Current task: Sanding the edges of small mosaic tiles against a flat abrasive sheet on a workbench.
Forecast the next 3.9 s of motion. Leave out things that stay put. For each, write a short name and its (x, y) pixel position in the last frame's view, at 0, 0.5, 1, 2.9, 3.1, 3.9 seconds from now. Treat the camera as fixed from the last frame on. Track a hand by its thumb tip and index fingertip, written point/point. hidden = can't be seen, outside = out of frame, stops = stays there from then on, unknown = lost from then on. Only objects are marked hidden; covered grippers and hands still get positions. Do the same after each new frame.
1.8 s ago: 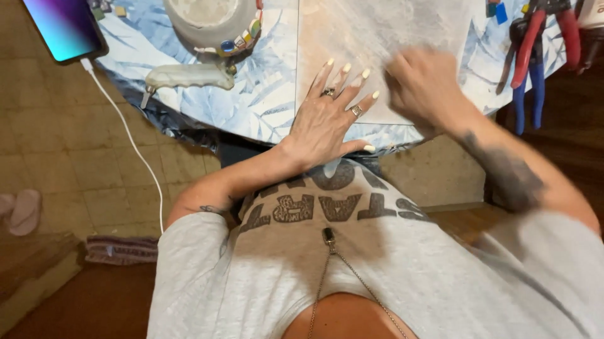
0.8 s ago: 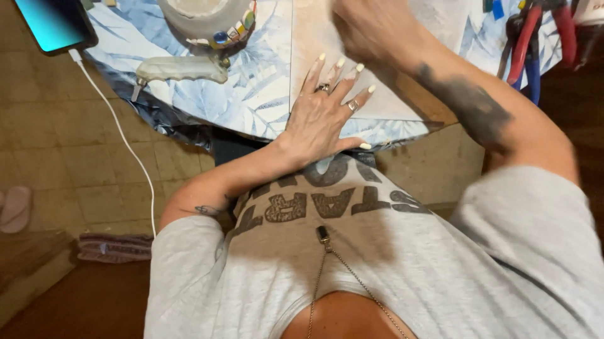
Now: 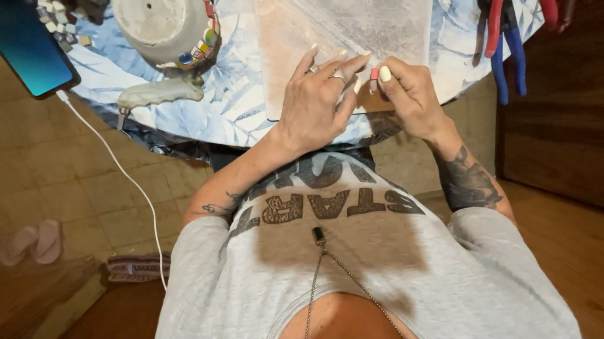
small red mosaic tile: (375, 73) (366, 77) (363, 80) hidden hidden hidden
left hand: (353, 89)/(366, 55) (359, 85)/(361, 73) (355, 91)/(346, 96) (349, 141)/(346, 76) stops
right hand: (382, 73)/(375, 90) (374, 70)/(374, 89) (369, 74)/(371, 89) (377, 77)/(391, 91) unknown

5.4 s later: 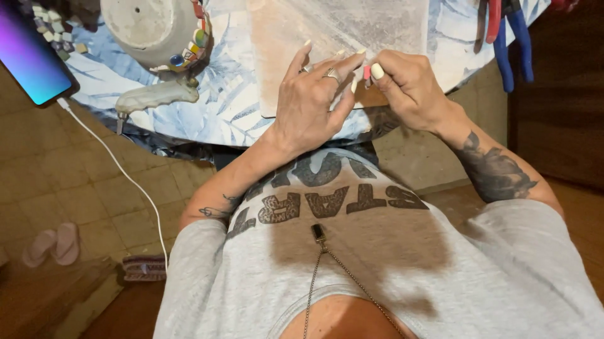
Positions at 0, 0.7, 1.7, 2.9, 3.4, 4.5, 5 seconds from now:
small red mosaic tile: (367, 72) (353, 77) hidden hidden (386, 64) (351, 78) hidden
left hand: (352, 89)/(361, 57) (350, 85)/(350, 74) (344, 129)/(343, 79) (345, 136)/(341, 79) (351, 111)/(347, 68) (347, 86)/(349, 68) (342, 118)/(335, 74)
right hand: (376, 77)/(374, 82) (361, 73)/(365, 91) (310, 8)/(324, 16) unknown

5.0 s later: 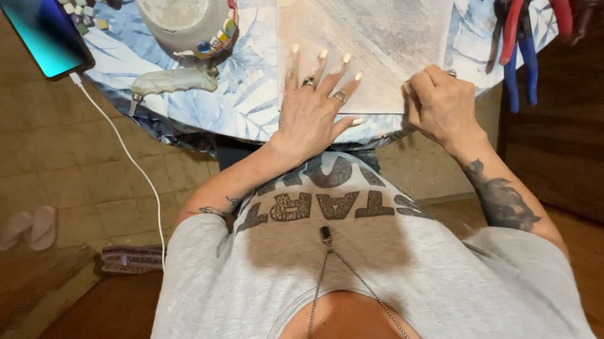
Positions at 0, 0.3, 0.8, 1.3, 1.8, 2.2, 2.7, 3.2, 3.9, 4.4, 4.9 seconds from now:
left hand: (361, 120)/(359, 77) (360, 124)/(362, 77) (366, 119)/(362, 76) (367, 98)/(373, 71) (365, 96)/(373, 73) (362, 92)/(371, 58) (356, 85)/(363, 69) (361, 93)/(365, 70) (360, 124)/(363, 80) (357, 130)/(362, 81) (359, 132)/(364, 79)
right hand: (405, 82)/(417, 92) (355, 20)/(363, 20) (423, 92)/(436, 105) (383, 80)/(373, 92) (386, 82)/(368, 93) (375, 79)/(364, 88) (374, 81)/(360, 89) (373, 85)/(370, 106) (403, 91)/(418, 101) unknown

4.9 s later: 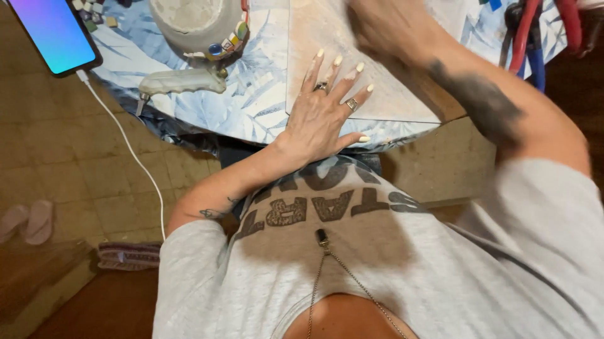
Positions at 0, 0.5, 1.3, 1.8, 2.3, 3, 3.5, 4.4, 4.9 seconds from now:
small red mosaic tile: hidden hidden (356, 50) (355, 57) (354, 64) (358, 68) (352, 76) (371, 73) (381, 72)
left hand: (365, 138)/(372, 85) (373, 128)/(373, 78) (346, 72)/(357, 40) (353, 71)/(365, 57) (345, 76)/(363, 61) (351, 77)/(368, 56) (340, 84)/(358, 71) (355, 122)/(353, 75) (361, 109)/(346, 58)
right hand: (373, 31)/(377, 26) (434, 88)/(451, 93) (370, 53)/(350, 64) (353, 52)/(345, 75) (389, 53)/(348, 72) (378, 63)/(349, 79) (358, 74)/(348, 90) (345, 9)/(353, 18) (386, 66)/(381, 80)

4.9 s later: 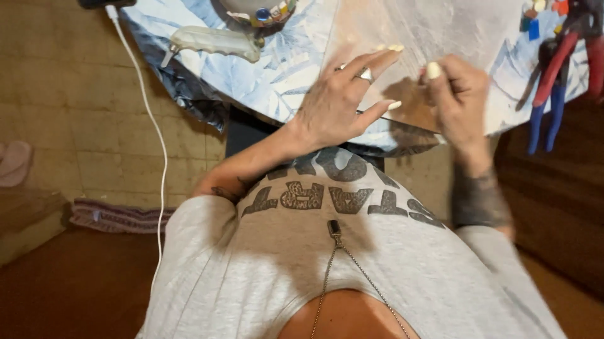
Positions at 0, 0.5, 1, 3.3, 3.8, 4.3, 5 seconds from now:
small red mosaic tile: (423, 73) (365, 69) (364, 69) hidden hidden hidden hidden
left hand: (395, 107)/(395, 53) (365, 78)/(372, 56) (361, 79)/(369, 57) (256, 40)/(246, 22) (257, 39)/(242, 21) (255, 43)/(241, 24) (263, 45)/(250, 23)
right hand: (431, 68)/(420, 83) (373, 67)/(357, 72) (384, 86)/(359, 75) unknown

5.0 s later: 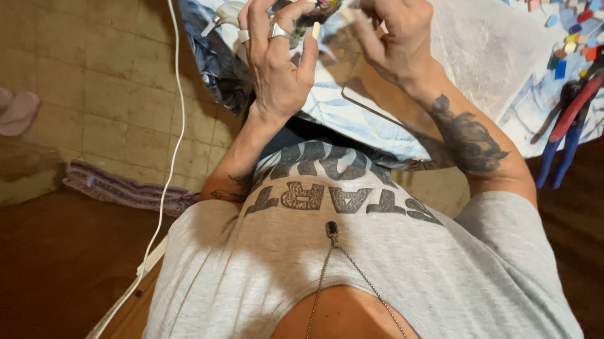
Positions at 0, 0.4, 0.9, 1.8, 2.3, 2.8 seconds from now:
left hand: (311, 28)/(305, 3) (353, 61)/(356, 40) (365, 27)/(451, 38) (457, 4)/(491, 25) outside/(524, 28) (469, 37)/(508, 55)
right hand: (358, 10)/(361, 17) (463, 76)/(444, 62) (407, 113)/(442, 64) (411, 112)/(440, 40) (435, 96)/(473, 42) (418, 106)/(470, 50)

